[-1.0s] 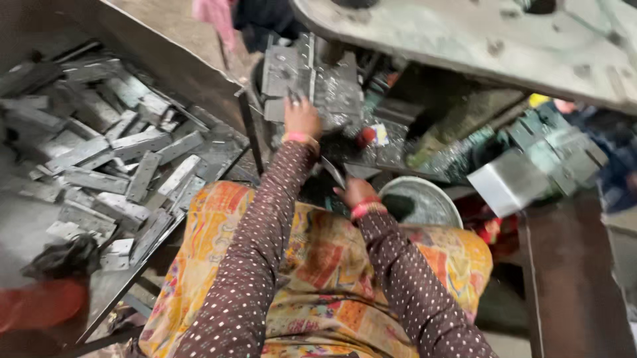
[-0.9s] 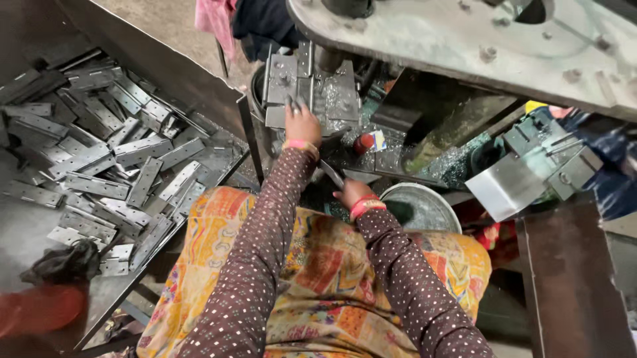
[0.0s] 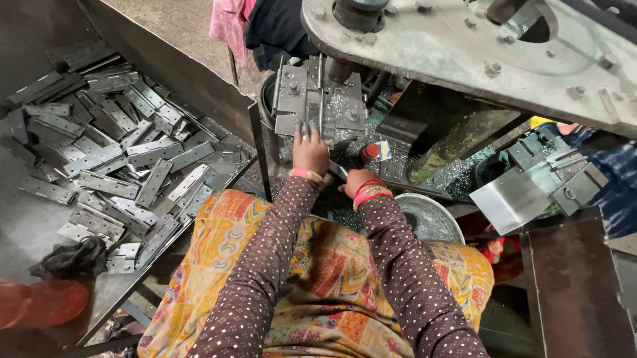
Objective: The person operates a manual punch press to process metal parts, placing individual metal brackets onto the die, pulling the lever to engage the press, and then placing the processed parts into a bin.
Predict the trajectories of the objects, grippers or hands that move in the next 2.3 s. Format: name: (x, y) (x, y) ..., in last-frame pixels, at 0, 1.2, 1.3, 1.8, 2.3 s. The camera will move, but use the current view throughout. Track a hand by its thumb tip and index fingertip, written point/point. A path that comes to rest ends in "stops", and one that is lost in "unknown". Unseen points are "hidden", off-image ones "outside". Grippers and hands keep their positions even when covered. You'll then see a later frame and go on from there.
curved metal press lever: (338, 171) (338, 171) (337, 169) (338, 181) (335, 197)
left hand: (322, 145)/(316, 139) (319, 140)/(315, 135) (318, 135)/(315, 131) (320, 128)/(316, 121) (320, 131)/(317, 127)
right hand: (339, 190)/(353, 183) (339, 189)/(352, 182) (340, 189)/(353, 183) (340, 199)/(351, 193) (338, 215)/(347, 209)

